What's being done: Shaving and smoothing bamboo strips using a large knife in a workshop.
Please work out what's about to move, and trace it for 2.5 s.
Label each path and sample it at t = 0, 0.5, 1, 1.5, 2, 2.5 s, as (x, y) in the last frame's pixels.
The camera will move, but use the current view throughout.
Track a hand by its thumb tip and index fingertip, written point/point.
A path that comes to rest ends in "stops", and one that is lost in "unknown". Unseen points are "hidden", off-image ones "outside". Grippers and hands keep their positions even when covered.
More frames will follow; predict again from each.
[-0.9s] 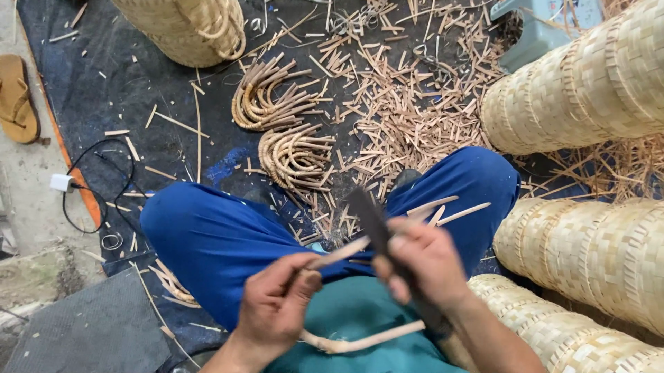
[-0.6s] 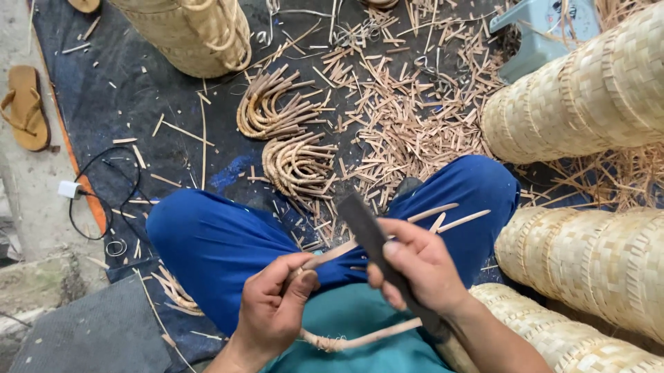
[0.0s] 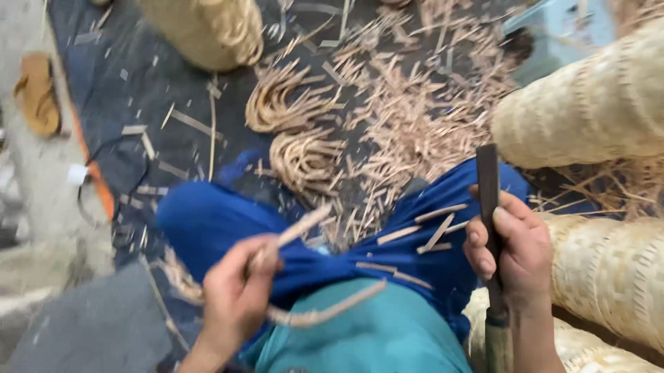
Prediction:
large dark-bladed knife: (495, 264) (402, 268) (381, 293) (392, 284) (372, 293) (388, 293)
U-shaped bamboo strip with wrapped middle: (259, 306) (298, 255) (291, 249) (258, 289) (276, 254) (261, 290)
left hand: (270, 264)/(275, 250) (301, 232)/(286, 202) (341, 258)/(348, 239) (314, 300)/(310, 285) (325, 270)/(331, 260) (325, 293)/(319, 277)
right hand: (487, 212)/(466, 197) (394, 236)/(374, 234) (372, 253)/(353, 234) (386, 248)/(371, 244) (358, 268)/(341, 252) (375, 262)/(360, 256)

